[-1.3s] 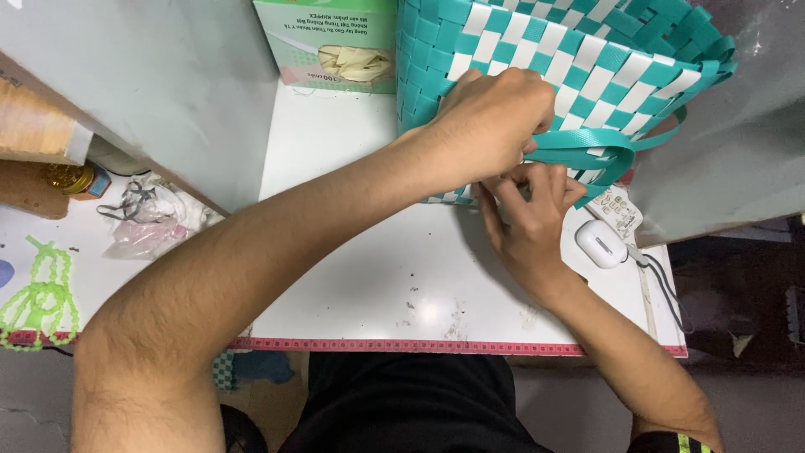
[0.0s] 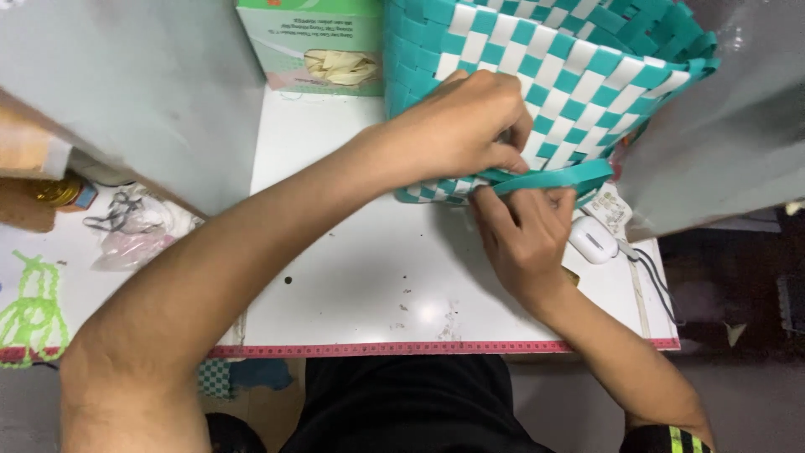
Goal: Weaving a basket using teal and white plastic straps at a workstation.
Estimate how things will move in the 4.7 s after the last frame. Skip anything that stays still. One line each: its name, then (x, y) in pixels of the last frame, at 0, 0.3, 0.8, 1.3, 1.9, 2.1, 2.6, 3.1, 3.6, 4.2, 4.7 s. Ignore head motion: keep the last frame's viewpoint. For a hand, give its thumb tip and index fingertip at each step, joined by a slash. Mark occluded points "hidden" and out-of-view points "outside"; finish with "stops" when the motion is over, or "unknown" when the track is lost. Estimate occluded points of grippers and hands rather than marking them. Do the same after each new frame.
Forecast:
teal and white woven basket: (541, 88) (538, 92) (539, 93) (541, 89) (506, 87) (506, 89) (516, 93) stops
long teal plastic strap: (553, 179) (548, 164) (554, 131) (550, 64) (516, 163) (526, 163) (584, 145) (593, 124) (592, 116) (595, 139) (584, 125)
left hand: (522, 171)/(502, 164) (514, 164)/(499, 165) (523, 126)/(498, 135) (509, 73)/(483, 101) (477, 150)/(477, 152) (471, 170)/(466, 153) (488, 148)/(482, 145) (483, 134)/(489, 137) (483, 131)/(482, 132) (493, 131)/(495, 138) (497, 135)/(489, 140)
right hand: (480, 192)/(484, 192) (478, 185)/(468, 171) (589, 188)/(602, 189) (595, 181)/(606, 164) (563, 167)/(585, 162) (563, 171)/(586, 164) (575, 176)/(578, 167) (570, 177)/(569, 176) (561, 174)/(566, 171) (562, 164)/(570, 166) (541, 187)/(558, 178)

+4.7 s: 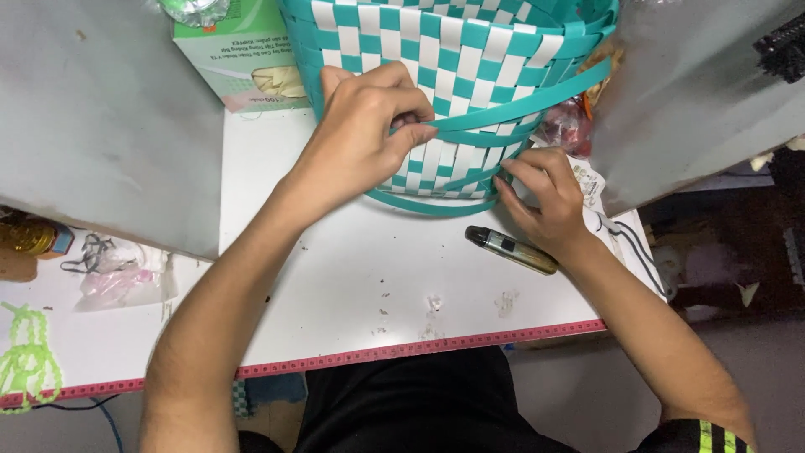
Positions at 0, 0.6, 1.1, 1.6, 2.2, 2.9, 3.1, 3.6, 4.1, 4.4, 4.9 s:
teal and white woven basket: (447, 86) (449, 85) (451, 88) (452, 90) (447, 73) (451, 82) (443, 82) (426, 88) (425, 86) (418, 85) (417, 85)
long teal plastic strap: (518, 108) (512, 100) (522, 108) (539, 105) (534, 103) (539, 103) (528, 96) (514, 73) (512, 71) (506, 68) (503, 62)
left hand: (435, 129)/(428, 135) (432, 129)/(421, 130) (436, 132)/(424, 136) (432, 133)/(425, 135) (434, 134)/(425, 142) (429, 127)/(425, 146) (425, 124)/(425, 129) (403, 106)/(400, 99) (399, 105)/(396, 98) (395, 102)/(390, 97) (389, 99)/(384, 92)
right hand: (499, 174)/(510, 164) (508, 182)/(498, 164) (499, 179)/(498, 169) (490, 185)/(494, 181) (417, 198)/(415, 166) (430, 193)/(410, 175) (444, 199)/(419, 186) (533, 150)/(532, 139) (531, 146)/(542, 142) (517, 158)/(523, 150) (502, 164)/(517, 150)

